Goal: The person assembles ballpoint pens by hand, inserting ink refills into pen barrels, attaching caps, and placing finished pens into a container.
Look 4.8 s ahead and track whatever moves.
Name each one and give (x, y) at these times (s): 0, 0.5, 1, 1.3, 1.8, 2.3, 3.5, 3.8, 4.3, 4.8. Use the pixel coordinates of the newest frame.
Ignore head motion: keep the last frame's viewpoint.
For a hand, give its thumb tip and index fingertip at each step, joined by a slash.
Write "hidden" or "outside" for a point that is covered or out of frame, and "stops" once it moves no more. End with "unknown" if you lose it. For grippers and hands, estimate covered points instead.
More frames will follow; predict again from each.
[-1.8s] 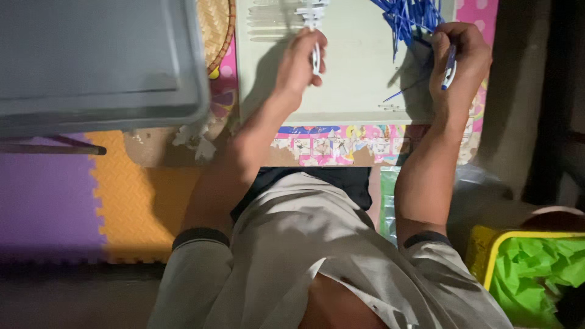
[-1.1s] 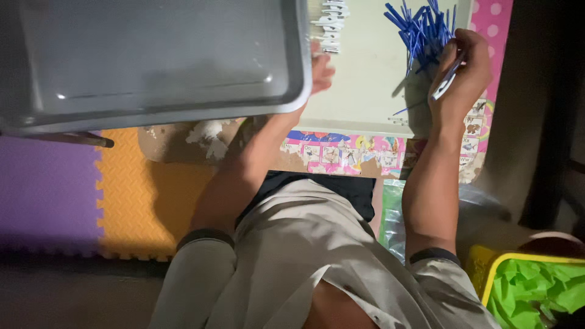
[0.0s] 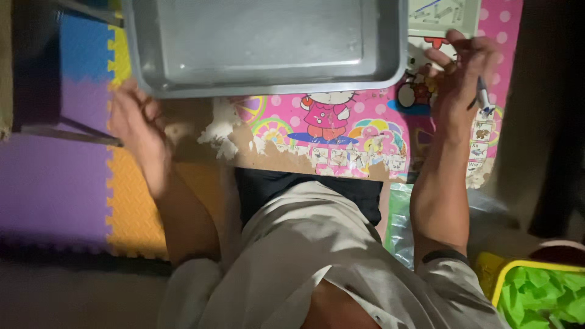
metal baking tray: (267, 37) (345, 52) (357, 69) (361, 54) stops
blue and white ballpoint pen: (482, 91) (471, 116) (464, 141) (459, 140) (452, 113) (351, 149) (438, 63) (403, 72) (381, 83) (375, 88)
clear pen with white clip: hidden hidden hidden hidden (222, 13) outside (353, 39) (343, 45) (334, 57) (339, 50)
left hand: (118, 93)/(136, 80) (245, 102)/(223, 75) (249, 105)/(231, 95) (223, 9)/(225, 6) (226, 26)/(222, 13) (233, 3)/outside (362, 15)/(382, 15) (342, 29)/(357, 21) (345, 23)/(360, 22) (348, 27)/(359, 20)
right hand: (489, 56)/(469, 39) (455, 99)/(468, 88) (455, 128)/(465, 118) (448, 120)/(468, 108) (437, 91)/(466, 77) (329, 146)/(336, 124) (405, 31)/(412, 38) (373, 46)/(379, 49) (353, 62)/(361, 63) (348, 70)/(351, 67)

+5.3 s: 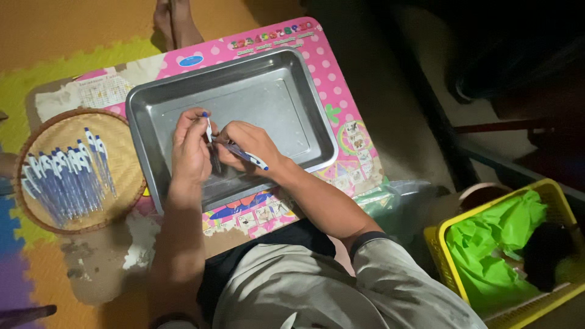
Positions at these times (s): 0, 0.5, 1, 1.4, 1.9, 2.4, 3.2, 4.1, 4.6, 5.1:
blue and white ballpoint pen: (241, 154) (237, 155) (239, 150) (237, 152) (238, 154) (238, 154) (253, 133) (281, 106) (271, 114) (269, 134)
clear pen with white clip: (210, 139) (205, 142) (203, 141) (196, 145) (198, 146) (197, 146) (196, 152) (201, 146) (178, 149) (164, 147)
thin blue ink refill: hidden hidden hidden hidden hidden hidden hidden (229, 125) (223, 135) (235, 129)
blue pen plunger: hidden hidden hidden hidden hidden hidden hidden (261, 101) (243, 119) (243, 119)
left hand: (202, 118)/(204, 114) (203, 118)/(210, 115) (202, 117)/(204, 114) (191, 115)/(203, 112) (197, 115)/(206, 113) (199, 115)/(203, 111) (212, 122)/(211, 118) (221, 134)/(232, 129) (194, 145)/(212, 141) (195, 139)/(201, 131)
right hand: (216, 144)/(222, 144) (211, 146)/(216, 145) (213, 148)/(217, 146) (215, 148)/(222, 142) (214, 146)/(219, 143) (215, 145)/(222, 141) (227, 117)/(223, 117) (257, 94)/(256, 97) (264, 100)/(256, 85) (267, 129)/(251, 126)

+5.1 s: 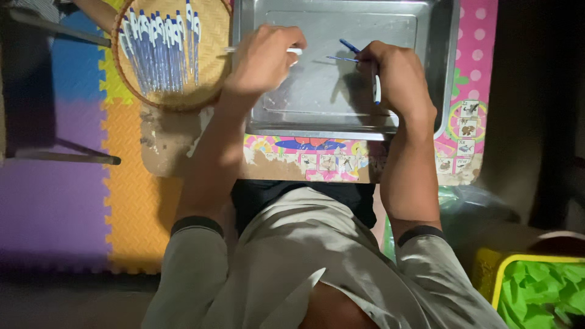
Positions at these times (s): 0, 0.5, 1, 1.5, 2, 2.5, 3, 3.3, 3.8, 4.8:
blue and white ballpoint pen: (376, 80) (373, 83) (387, 57) (323, 124) (373, 94) (406, 74) (359, 85) (357, 85) (354, 83) (390, 75)
clear pen with white clip: (265, 51) (278, 46) (229, 45) (198, 67) stops
clear pen with white clip: hidden hidden (190, 45) (195, 31) (262, 7) (317, 47) (307, 58) (307, 57) (316, 44) (317, 67)
thin blue ink refill: (346, 59) (336, 66) (333, 58) stops
left hand: (293, 55)/(302, 47) (340, 70)/(340, 61) (309, 42)/(318, 23) (197, 36)/(193, 24) (269, 2)/(268, 4) (337, 18)/outside (322, 27)/(344, 9) (321, 28)/(342, 7) (324, 27)/(342, 3) (333, 46)/(337, 55)
right hand: (376, 74)/(359, 63) (355, 68)/(353, 63) (375, 46)/(386, 28) (300, 136)/(295, 106) (355, 51)/(341, 48) (375, 45)/(381, 42) (329, 66)/(339, 61) (327, 65)/(336, 62) (329, 60)/(337, 61) (364, 36)/(358, 38)

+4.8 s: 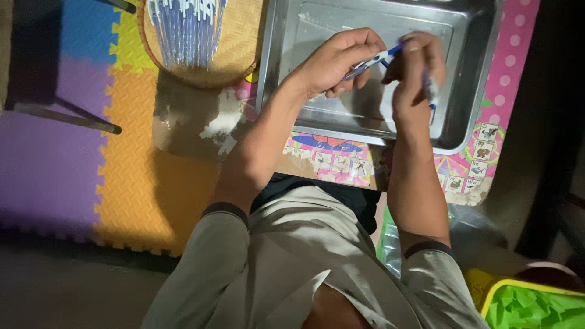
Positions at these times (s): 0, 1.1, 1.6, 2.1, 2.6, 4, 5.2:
blue and white ballpoint pen: (429, 87) (385, 87) (414, 88) (416, 89) (428, 73) (387, 90) (394, 95)
clear pen with white clip: (363, 67) (355, 53) (338, 67) (344, 67) (342, 71) (313, 64) hidden
thin blue ink refill: hidden hidden (385, 60) (389, 64) hidden hidden (400, 47)
blue pen plunger: (397, 48) hidden (364, 68) (364, 68) (364, 68) (364, 68) hidden
left hand: (378, 48)/(379, 58) (352, 69)/(361, 80) (332, 70)/(329, 73) (357, 63)/(377, 49) (354, 63)/(357, 72) (237, 16)/(236, 8) (363, 28)/(388, 16)
right hand: (412, 43)/(402, 45) (371, 83)/(370, 73) (404, 69)/(402, 64) (427, 84)/(406, 71) (421, 56)/(423, 44) (373, 75)/(371, 63) (373, 66)/(380, 66)

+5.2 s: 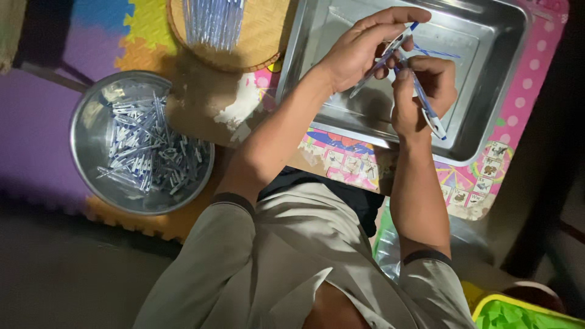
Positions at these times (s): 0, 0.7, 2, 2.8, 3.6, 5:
blue and white ballpoint pen: (423, 99) (412, 104) (449, 93) (468, 82) (398, 109) (447, 114)
clear pen with white clip: (384, 57) (383, 60) (376, 75) (363, 74) (373, 58) (415, 49)
blue pen plunger: hidden hidden (426, 49) (419, 39) stops
left hand: (400, 28)/(427, 19) (401, 35)/(423, 20) (410, 60)/(407, 48) (395, 53)/(408, 52) (385, 32)/(389, 31) (380, 69)/(413, 57)
right hand: (407, 67)/(412, 68) (396, 76)/(401, 75) (444, 53)/(427, 48) (465, 45)/(469, 35) (366, 97)/(373, 69) (455, 64)/(447, 59)

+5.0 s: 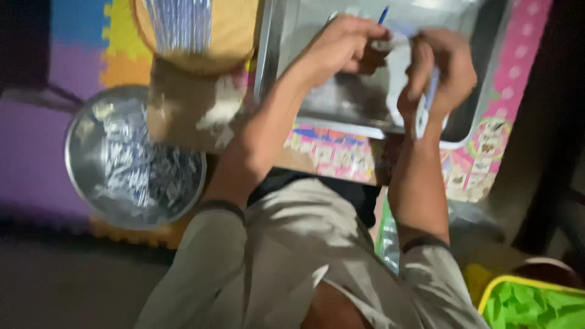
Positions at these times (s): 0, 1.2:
blue and white ballpoint pen: (426, 99) (450, 72)
clear pen with white clip: (388, 33) (419, 29)
left hand: (358, 58)/(391, 41) (372, 24)/(374, 35)
right hand: (428, 45)/(420, 40) (428, 37)/(421, 15)

